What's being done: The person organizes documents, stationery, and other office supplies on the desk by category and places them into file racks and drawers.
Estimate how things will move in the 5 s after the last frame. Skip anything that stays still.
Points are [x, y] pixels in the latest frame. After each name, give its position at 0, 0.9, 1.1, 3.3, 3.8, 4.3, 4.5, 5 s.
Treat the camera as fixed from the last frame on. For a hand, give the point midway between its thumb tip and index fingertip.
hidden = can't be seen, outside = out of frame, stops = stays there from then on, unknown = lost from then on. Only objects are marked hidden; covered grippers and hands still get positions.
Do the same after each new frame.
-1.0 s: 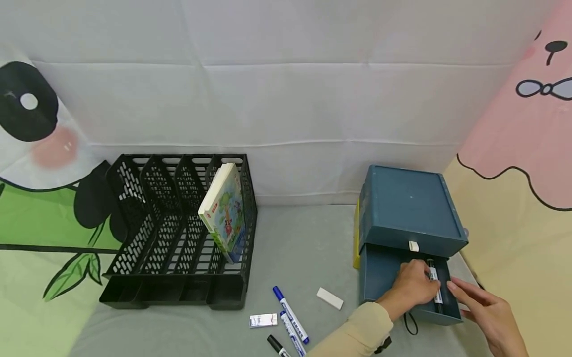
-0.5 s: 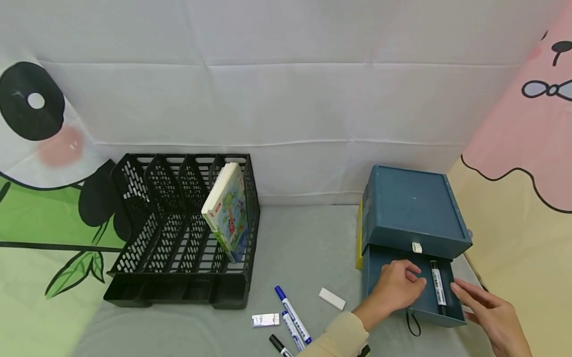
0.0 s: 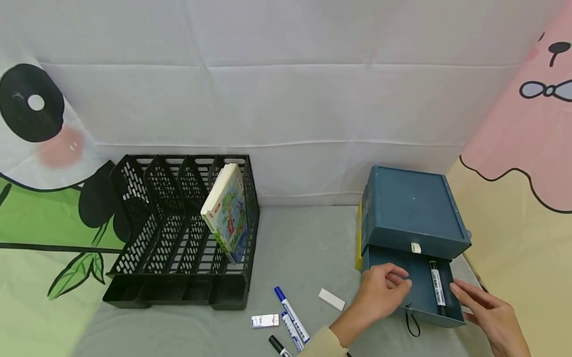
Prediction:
black-capped white marker: [282, 349] [282, 349] [282, 349] [286, 348] [287, 346] [288, 344] [291, 342] [302, 332]
left hand: [401, 279] [360, 298] [353, 308] [275, 342] [278, 343] [282, 341] [283, 336] [293, 323]

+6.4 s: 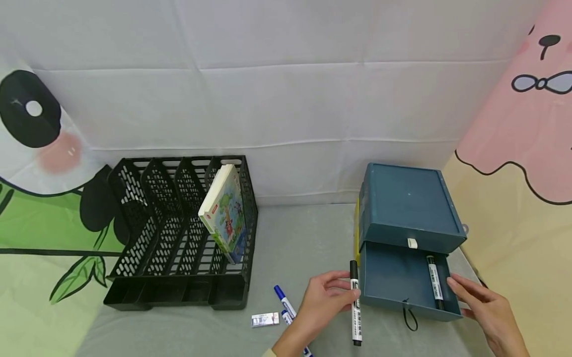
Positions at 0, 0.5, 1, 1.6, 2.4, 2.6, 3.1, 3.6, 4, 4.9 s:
black-capped white marker: [356, 303] [379, 294] [397, 289] [411, 286] hidden hidden hidden [427, 287] stops
left hand: [348, 283] [370, 275] [387, 270] [399, 270] unknown

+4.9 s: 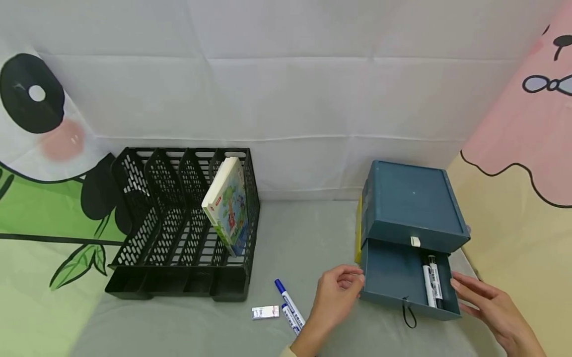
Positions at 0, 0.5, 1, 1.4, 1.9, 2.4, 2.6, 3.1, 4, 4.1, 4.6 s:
blue-capped white marker: [292, 320] [292, 320] [292, 320] [292, 320] [299, 331] [299, 330] [298, 330] [297, 329] [306, 324] [307, 323] [324, 317]
left hand: [357, 274] [322, 282] [299, 297] [287, 309] [281, 319] [285, 319] [286, 318] [287, 317] [295, 304] [296, 303] [314, 291]

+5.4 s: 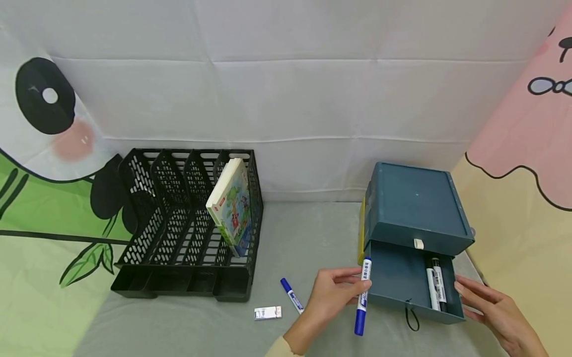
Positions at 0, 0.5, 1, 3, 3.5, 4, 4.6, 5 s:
blue-capped white marker: [363, 296] [384, 289] [395, 278] hidden hidden [425, 281] stops
left hand: [357, 275] [377, 272] [388, 264] unknown

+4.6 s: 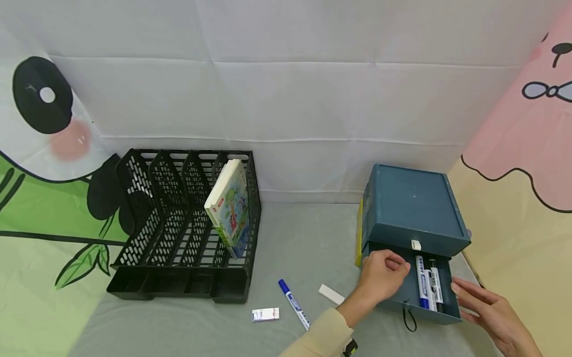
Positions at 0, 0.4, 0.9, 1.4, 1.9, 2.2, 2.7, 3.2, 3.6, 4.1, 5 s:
blue-capped white marker: [296, 306] [296, 306] [296, 306] [296, 306] [296, 306] [296, 306] [301, 304] [301, 303] [301, 304] [301, 301] [318, 291]
left hand: [398, 264] [386, 263] [364, 262] [336, 266] [308, 272] [294, 280] [285, 294] [285, 295] [286, 297] [286, 294] [302, 281]

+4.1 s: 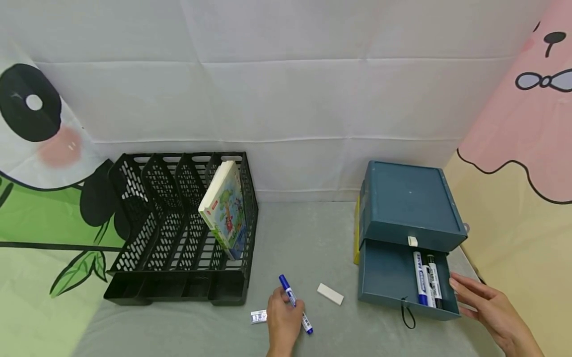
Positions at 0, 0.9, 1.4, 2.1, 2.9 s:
blue-capped white marker: [296, 303] [310, 293] [333, 284] [370, 285] [394, 285]
left hand: [284, 294] [299, 281] [323, 269] [361, 271] [384, 269]

